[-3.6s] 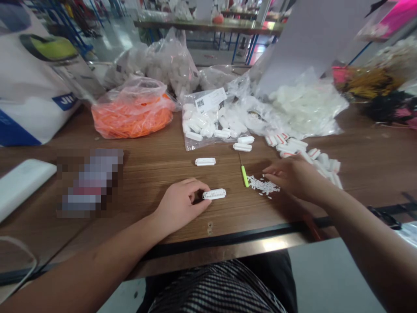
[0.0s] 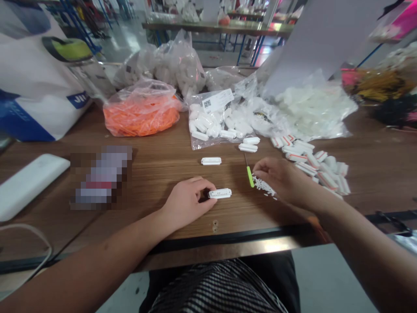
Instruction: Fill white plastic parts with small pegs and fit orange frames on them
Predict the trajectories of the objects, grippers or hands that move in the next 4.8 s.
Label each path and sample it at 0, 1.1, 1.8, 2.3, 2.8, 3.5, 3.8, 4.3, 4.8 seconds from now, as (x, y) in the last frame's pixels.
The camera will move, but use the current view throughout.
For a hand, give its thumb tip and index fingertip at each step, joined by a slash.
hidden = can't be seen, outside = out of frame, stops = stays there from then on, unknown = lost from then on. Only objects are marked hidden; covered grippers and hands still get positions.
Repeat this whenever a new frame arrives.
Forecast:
green-handled awl: (250, 172) (250, 172) (246, 174) (258, 176) (248, 181) (243, 181) (242, 188) (249, 182) (245, 184)
right hand: (254, 172)/(255, 179) (232, 198)/(230, 198) (249, 168)/(245, 172) (247, 168)/(238, 180) (235, 169)/(235, 187) (230, 169)/(230, 190) (227, 177)/(228, 196) (235, 170)/(232, 192) (234, 170)/(231, 191)

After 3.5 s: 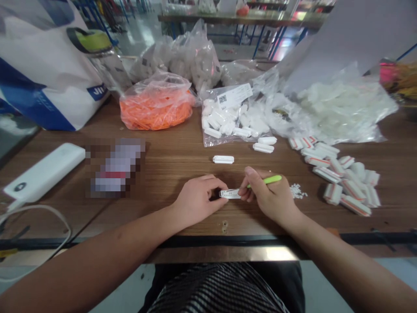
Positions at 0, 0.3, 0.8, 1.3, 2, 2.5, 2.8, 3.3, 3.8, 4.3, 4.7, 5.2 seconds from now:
green-handled awl: (260, 183) (258, 190) (266, 184) (262, 185) (261, 186) (258, 189) (265, 192) (266, 190) (265, 189) (267, 192) (266, 186) (263, 192)
right hand: (246, 169)/(243, 190) (242, 176)/(241, 197) (252, 170)/(246, 193) (250, 170)/(244, 192) (249, 171)/(244, 193) (243, 177)/(242, 198) (249, 178)/(243, 199) (252, 176)/(244, 197) (251, 175)/(244, 197) (251, 177)/(246, 198) (253, 172)/(246, 195) (249, 177)/(245, 199)

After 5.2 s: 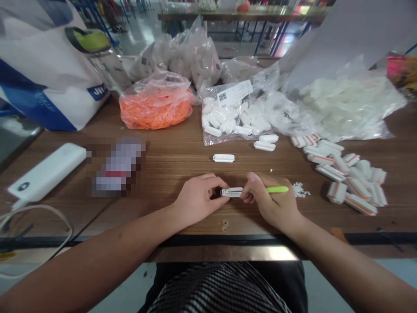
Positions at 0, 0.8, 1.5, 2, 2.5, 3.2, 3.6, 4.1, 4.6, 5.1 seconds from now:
green-handled awl: (263, 190) (267, 185) (271, 188) (264, 195) (271, 189) (268, 189) (270, 189) (272, 187) (269, 189) (276, 187)
right hand: (249, 175)/(245, 198) (254, 170)/(246, 193) (258, 172)/(249, 195) (249, 181)/(247, 201) (257, 174)/(249, 196) (255, 176)/(248, 198) (258, 174)/(250, 195) (259, 172)/(250, 194) (255, 174)/(250, 196) (262, 171)/(253, 193)

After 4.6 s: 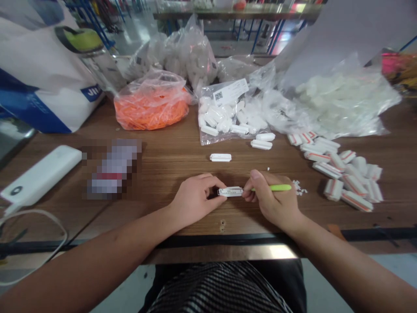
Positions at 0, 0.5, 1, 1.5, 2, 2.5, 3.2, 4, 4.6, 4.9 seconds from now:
green-handled awl: (266, 188) (273, 186) (267, 185) (273, 186) (269, 186) (266, 196) (270, 189) (271, 181) stops
right hand: (251, 173)/(247, 195) (259, 170)/(250, 192) (255, 170)/(249, 193) (260, 170)/(251, 194) (257, 171)/(249, 195) (249, 183)/(248, 203) (254, 174)/(249, 197) (258, 165)/(251, 188) (261, 166)/(253, 189) (256, 165)/(250, 189)

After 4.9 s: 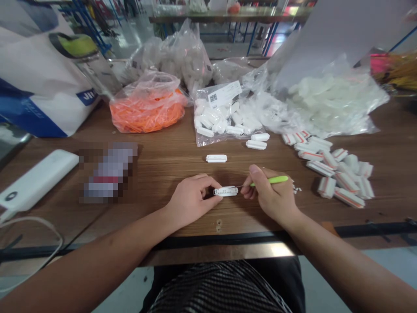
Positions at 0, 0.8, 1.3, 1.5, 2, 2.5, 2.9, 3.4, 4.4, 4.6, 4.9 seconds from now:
green-handled awl: (265, 182) (267, 185) (265, 184) (264, 186) (269, 186) (265, 184) (268, 185) (266, 184) (260, 190) (273, 182) (268, 182)
right hand: (250, 166)/(245, 189) (252, 168)/(247, 193) (250, 169)/(245, 192) (249, 171)/(245, 195) (252, 172)/(246, 195) (250, 169)/(246, 193) (253, 171)/(247, 193) (251, 168)/(246, 192) (245, 177)/(244, 198) (255, 167)/(249, 191) (254, 167)/(248, 190)

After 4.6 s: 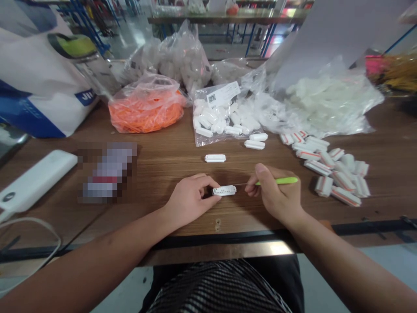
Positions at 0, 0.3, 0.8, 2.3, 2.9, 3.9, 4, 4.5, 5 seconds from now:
green-handled awl: (271, 182) (267, 182) (262, 184) (267, 184) (265, 182) (265, 181) (263, 182) (269, 180) (269, 180)

